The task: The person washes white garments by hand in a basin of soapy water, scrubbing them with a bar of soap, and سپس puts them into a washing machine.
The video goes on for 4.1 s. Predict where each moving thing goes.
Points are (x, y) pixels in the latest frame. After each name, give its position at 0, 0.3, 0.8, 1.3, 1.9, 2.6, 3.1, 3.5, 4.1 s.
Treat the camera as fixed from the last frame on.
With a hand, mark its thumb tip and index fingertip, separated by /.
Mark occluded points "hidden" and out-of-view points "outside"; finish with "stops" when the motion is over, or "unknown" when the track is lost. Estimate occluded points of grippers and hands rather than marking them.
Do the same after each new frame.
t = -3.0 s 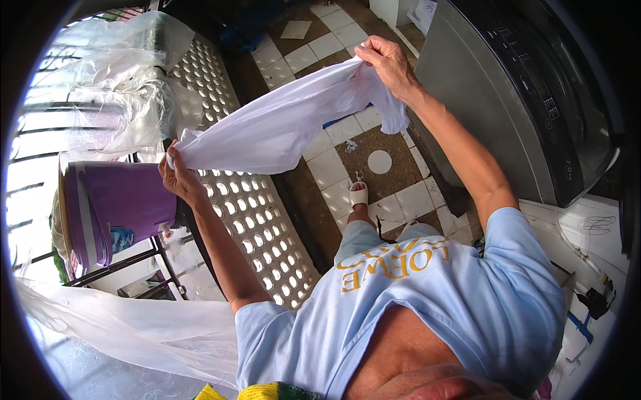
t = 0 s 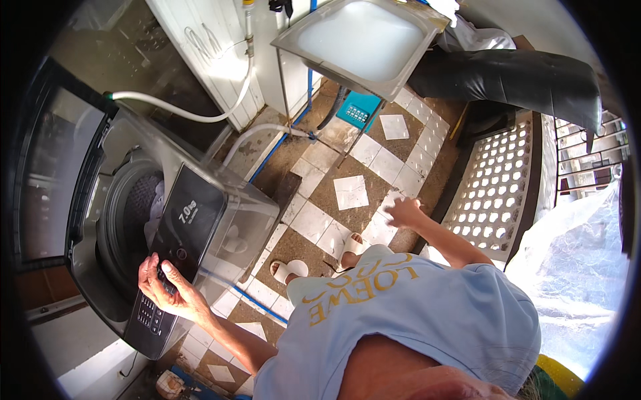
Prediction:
white T-shirt with logo and red tag: (444, 9) (444, 9) (444, 9) (444, 9) outside (484, 6) (516, 25) (512, 31) (526, 39)
left hand: (164, 262)/(154, 254) (161, 246)/(144, 248) (176, 211)/(152, 234) (398, 75)/(385, 64) (388, 78)/(371, 75) (408, 50)/(400, 43) (478, 23)/(477, 24) outside outside
right hand: (400, 225)/(396, 217) (444, 255)/(444, 255) (439, 142)/(435, 138) (461, 13)/(456, 13) outside unknown

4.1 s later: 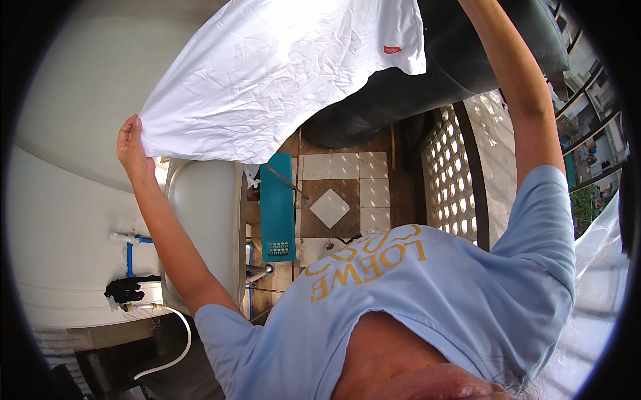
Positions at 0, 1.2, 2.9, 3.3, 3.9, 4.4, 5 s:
white T-shirt with logo and red tag: (285, 70) (312, 145) (312, 111) (298, 120) (263, 123) (280, 107) (278, 96)
left hand: (136, 118)/(135, 115) (208, 111)/(207, 106) (189, 37)/(193, 31) (150, 38)/(158, 36) (139, 81)/(141, 71) (137, 100)/(138, 95) (140, 120)/(147, 118)
right hand: outside (447, 84)/(424, 81) (438, 29)/(426, 27) (438, 9)/(414, 2) (383, 4)/(374, 11) outside (351, 10)/(348, 14)

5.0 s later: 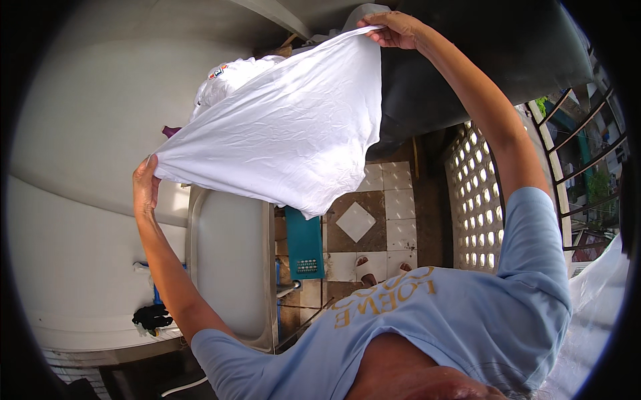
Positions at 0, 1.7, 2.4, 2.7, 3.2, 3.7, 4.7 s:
white T-shirt with logo and red tag: (295, 125) (308, 158) (305, 151) (316, 176) (335, 154) (365, 156) (400, 161)
left hand: (152, 159)/(159, 155) (184, 120)/(187, 121) (168, 109)/(172, 108) (219, 92)/(232, 84) (304, 161)/(300, 155) (300, 166)/(291, 159) (290, 146)/(289, 135)

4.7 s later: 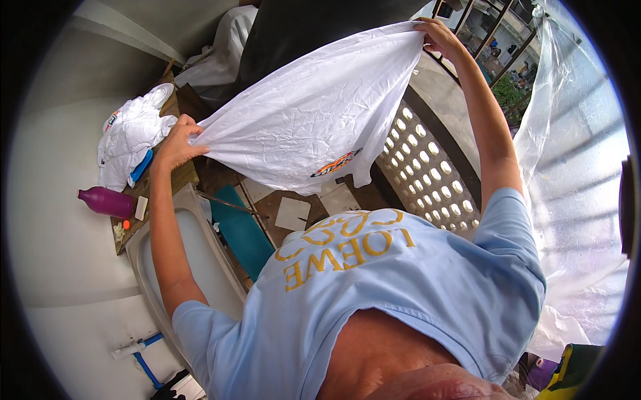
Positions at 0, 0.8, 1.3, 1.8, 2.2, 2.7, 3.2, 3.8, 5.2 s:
white T-shirt with logo and red tag: (316, 112) (298, 111) (290, 115) (291, 121) (299, 127) (300, 129) (296, 105) (284, 124) (261, 182)
left hand: (207, 144)/(202, 135) (183, 84)/(189, 78) (233, 66)/(234, 73) (272, 62)/(267, 75) (244, 83)/(252, 94) (265, 111)/(254, 101) (253, 84)/(264, 80) (226, 102)/(232, 92) (168, 167)/(176, 158)
right hand: (416, 25)/(411, 22) (415, 24)/(410, 23) (398, 33)/(391, 34) (305, 75)/(305, 81) (324, 69)/(323, 72) (314, 61)/(307, 58) (320, 68)/(312, 59) (307, 96)/(299, 99) (329, 142)/(310, 156)

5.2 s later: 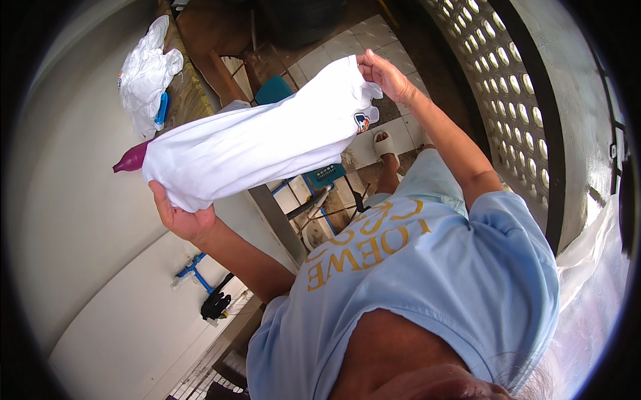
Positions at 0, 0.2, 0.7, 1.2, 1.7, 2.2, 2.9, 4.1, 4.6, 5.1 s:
white T-shirt with logo and red tag: (260, 138) (265, 128) (262, 103) (301, 83) (336, 83) (312, 73) (311, 39) (285, 52) (184, 185) (199, 258)
left hand: (150, 184)/(159, 155) (153, 194)/(158, 176) (160, 169)/(164, 158) (231, 128)/(233, 120) (284, 103)/(281, 96) (257, 79)/(240, 94) (273, 130)/(296, 101) unknown
right hand: (368, 50)/(347, 64) (371, 15)/(339, 34) outside/(313, 16) outside/(305, 4) outside/(351, 2) outside/(322, 25) unknown

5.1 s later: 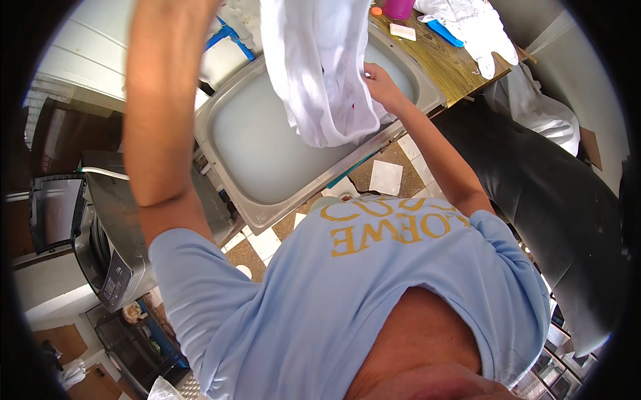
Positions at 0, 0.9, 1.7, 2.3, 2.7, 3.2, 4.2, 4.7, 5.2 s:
white T-shirt with logo and red tag: (320, 75) (309, 122) (326, 87) (305, 98) (310, 93) (299, 85) (309, 91) (295, 96) (278, 93)
white bar of soap: (403, 32) (403, 32) (354, 50) (321, 66) (282, 71) (293, 65) (314, 55) (309, 56) (302, 39)
left hand: outside (296, 107)/(293, 107) (286, 94)/(282, 84) (275, 98)/(278, 92) (277, 98)/(284, 91) (269, 101)/(278, 83) (288, 90)/(304, 82) (256, 100)/(262, 96) (224, 103)/(228, 102)
right hand: (360, 68)/(355, 59) (315, 112)/(314, 109) (401, 33)/(391, 22) (317, 58)/(309, 60) (281, 77)/(274, 75) (276, 120)/(268, 112) (306, 70)/(302, 65) (286, 63)/(284, 70) (284, 49)/(279, 53)

